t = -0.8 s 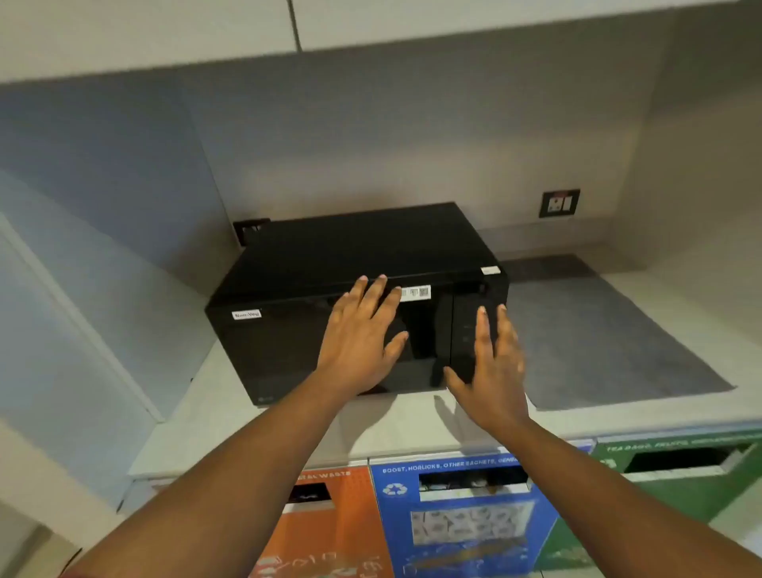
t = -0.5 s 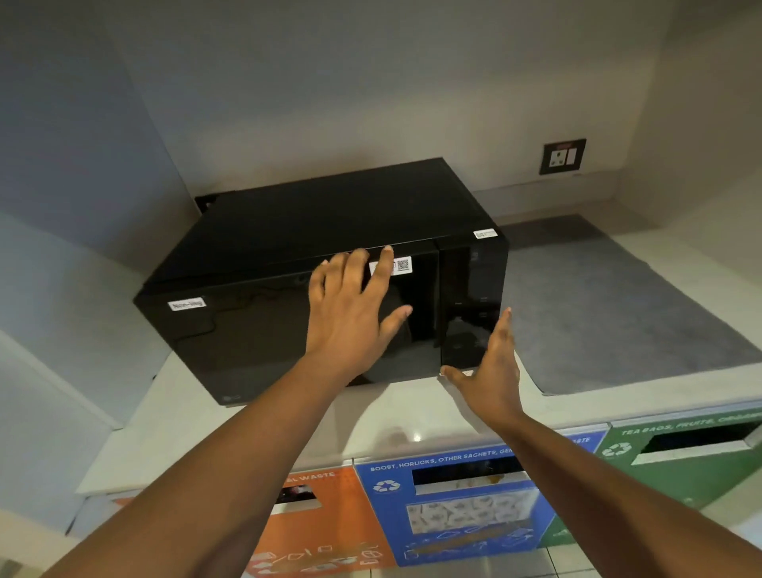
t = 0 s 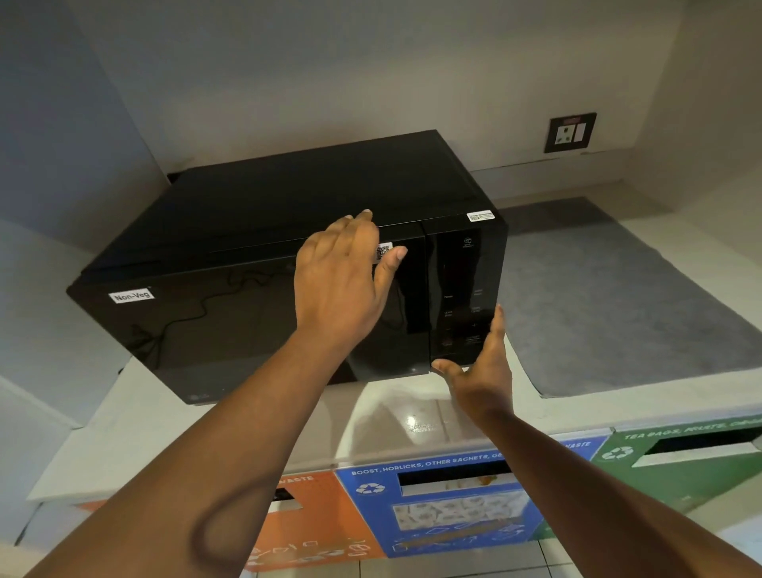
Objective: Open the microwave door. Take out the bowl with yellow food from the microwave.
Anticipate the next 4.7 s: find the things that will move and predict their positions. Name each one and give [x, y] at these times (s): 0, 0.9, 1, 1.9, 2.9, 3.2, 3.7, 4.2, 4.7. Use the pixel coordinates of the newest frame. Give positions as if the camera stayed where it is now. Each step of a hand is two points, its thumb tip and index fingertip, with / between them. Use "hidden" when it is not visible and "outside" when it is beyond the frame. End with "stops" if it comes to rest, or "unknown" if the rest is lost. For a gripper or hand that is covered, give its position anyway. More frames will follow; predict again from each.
black microwave door: [268, 322] [279, 377] [282, 407] [145, 499] [31, 485] stops
glass bowl with yellow food: hidden hidden hidden [293, 290] [293, 290] [293, 290] [302, 292] [302, 296] [331, 338]
left hand: [394, 246]/[367, 227] [329, 253]/[338, 259] [293, 286]/[303, 259] [68, 417]/[52, 325] [192, 340]/[178, 303] [243, 298]/[248, 288] [271, 287]/[281, 281] [272, 293]/[280, 284] [291, 333]/[294, 319]
right hand: [432, 362]/[491, 304] [434, 361]/[497, 305] [434, 355]/[499, 298] [415, 321]/[487, 282] [343, 321]/[358, 289] [330, 282]/[324, 274] [318, 277]/[313, 274] [319, 284]/[307, 286] [364, 322]/[374, 302]

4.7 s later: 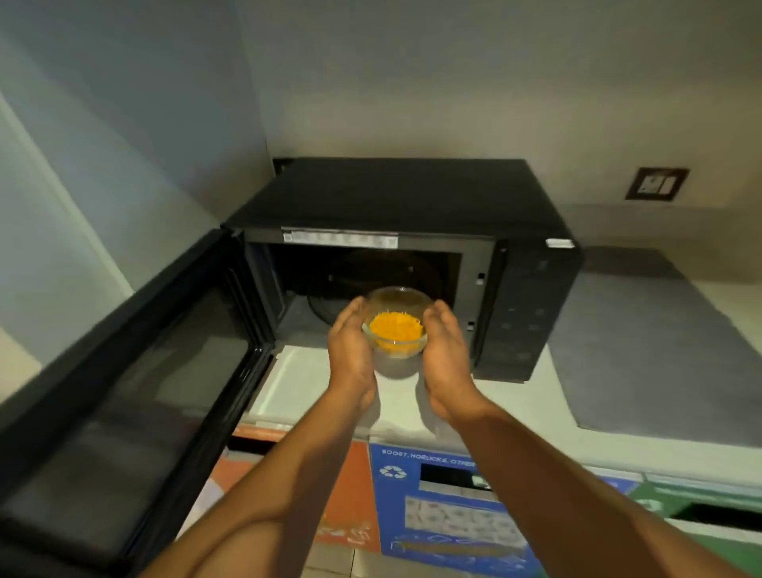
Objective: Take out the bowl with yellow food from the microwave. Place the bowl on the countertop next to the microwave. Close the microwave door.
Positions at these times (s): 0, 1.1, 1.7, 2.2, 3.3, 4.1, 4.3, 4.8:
black microwave door: [129, 408] [129, 408] [129, 408] [129, 408] [239, 388] [345, 303] stops
glass bowl with yellow food: [396, 324] [666, 359] [651, 361] [666, 363] stops
left hand: [368, 312]/[370, 301] [658, 338]/[646, 328] [635, 344]/[628, 335] [621, 291]/[632, 267] [234, 291]/[204, 258] [451, 261]/[466, 227] [441, 260]/[464, 222] [441, 259]/[464, 214]
right hand: [431, 315]/[439, 302] [729, 356]/[723, 351] [713, 357]/[719, 350] [683, 285]/[700, 263] [522, 272]/[546, 241] [494, 263]/[536, 236] [491, 260]/[533, 236] [491, 256]/[535, 237]

